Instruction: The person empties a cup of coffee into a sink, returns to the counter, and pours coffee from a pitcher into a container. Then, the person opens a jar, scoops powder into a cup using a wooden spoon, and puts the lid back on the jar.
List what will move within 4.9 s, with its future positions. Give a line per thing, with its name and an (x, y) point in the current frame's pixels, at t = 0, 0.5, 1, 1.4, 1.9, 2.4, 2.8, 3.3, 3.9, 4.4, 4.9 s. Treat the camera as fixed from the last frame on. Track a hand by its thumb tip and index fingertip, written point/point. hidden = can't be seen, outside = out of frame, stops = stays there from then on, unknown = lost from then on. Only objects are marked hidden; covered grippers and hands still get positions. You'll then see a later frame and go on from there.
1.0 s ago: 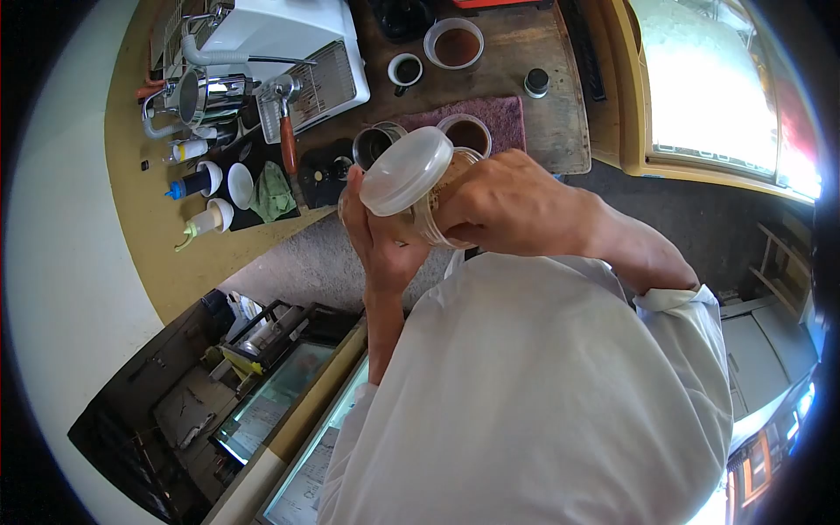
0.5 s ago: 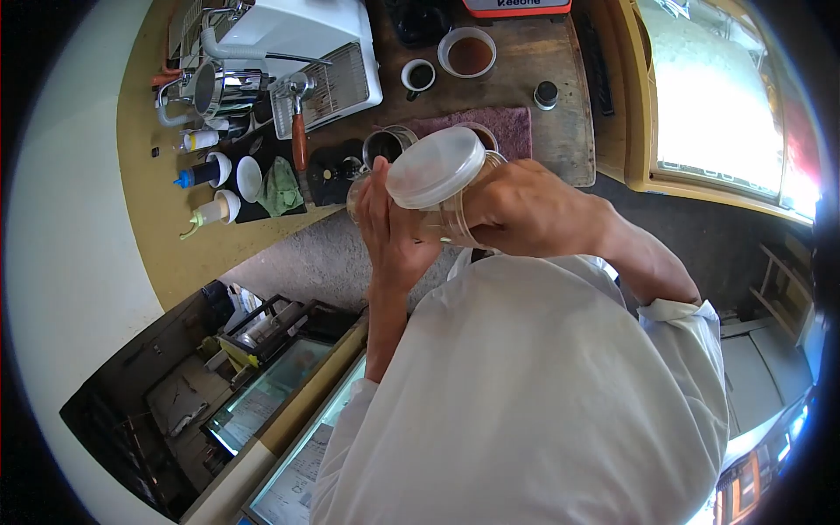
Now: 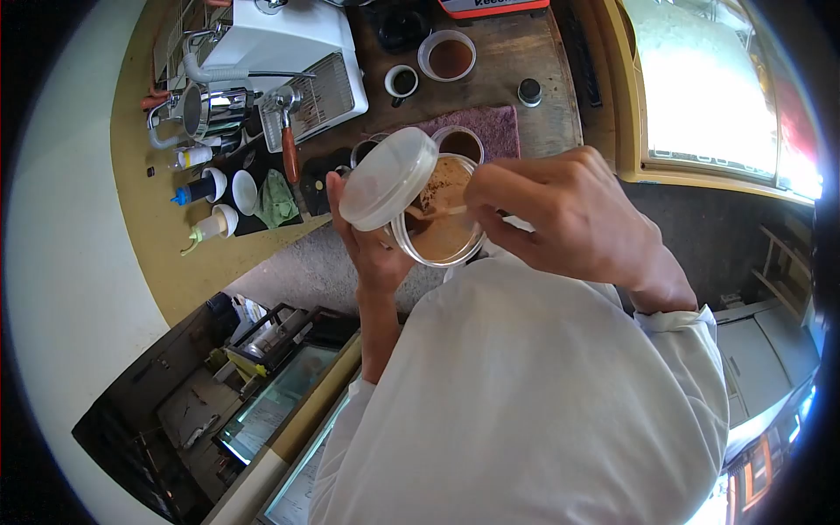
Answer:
clear plastic jar of brown powder: (430, 213) (426, 209) (399, 222) (407, 222) (411, 199) (387, 194) (367, 205) (370, 214) (372, 218) (397, 211) (440, 231)
translucent white jar lid: (388, 179) (379, 173) (346, 189) (353, 186) (365, 173) (344, 170) (325, 191) (329, 199) (329, 202) (357, 189) (396, 196)
wooden spoon: (440, 213) (435, 223) (450, 208) (435, 215) (455, 180) (470, 156) (475, 144) (466, 151) (466, 135) (439, 193) (428, 226)
left hand: (438, 225)/(363, 187) (441, 222)/(348, 175) (400, 223)/(309, 182) (415, 232)/(319, 185) (434, 224)/(352, 185) (411, 219)/(345, 184) (399, 224)/(326, 209) (399, 234)/(331, 216) (402, 238)/(332, 217) (418, 237)/(352, 204) (452, 270)/(410, 194)
right hand: (494, 215)/(474, 196) (487, 220)/(494, 216) (499, 218)/(498, 210) (491, 220)/(489, 210) (518, 178)/(521, 157) (538, 138)/(539, 121) (530, 133)/(534, 120) (514, 144)/(519, 135) (525, 132)/(528, 123) (493, 164)/(493, 144) (403, 203)/(388, 172)

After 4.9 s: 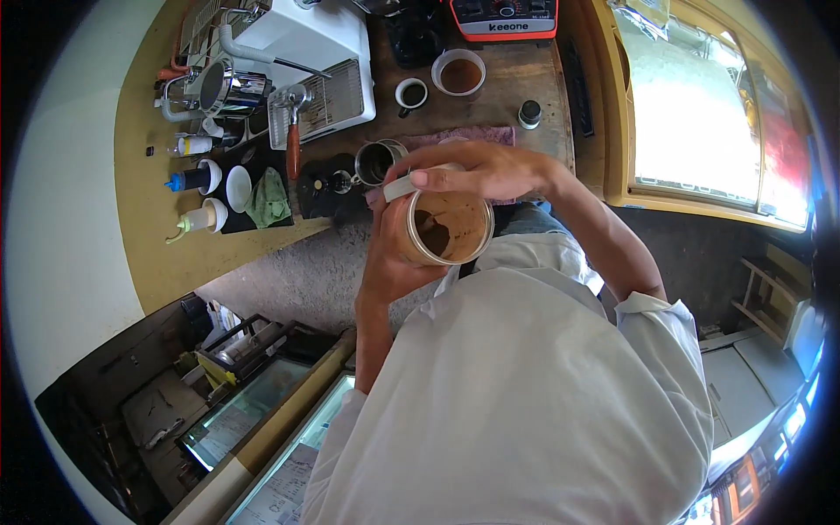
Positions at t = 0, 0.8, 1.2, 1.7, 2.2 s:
clear plastic jar of brown powder: (442, 227) (414, 252) (416, 248) (424, 248) (423, 241)
translucent white jar lid: (409, 182) (439, 235) (434, 228) (458, 207) (447, 224)
wooden spoon: (430, 222) hidden hidden (423, 245) hidden
left hand: (450, 268)/(417, 189) (418, 282)/(400, 217) (431, 288)/(401, 217) (431, 296)/(410, 223) (437, 281)/(415, 205)
right hand: (420, 184)/(401, 163) (454, 273)/(415, 214) (459, 263)/(409, 214) (491, 245)/(439, 183) (474, 257)/(421, 210)

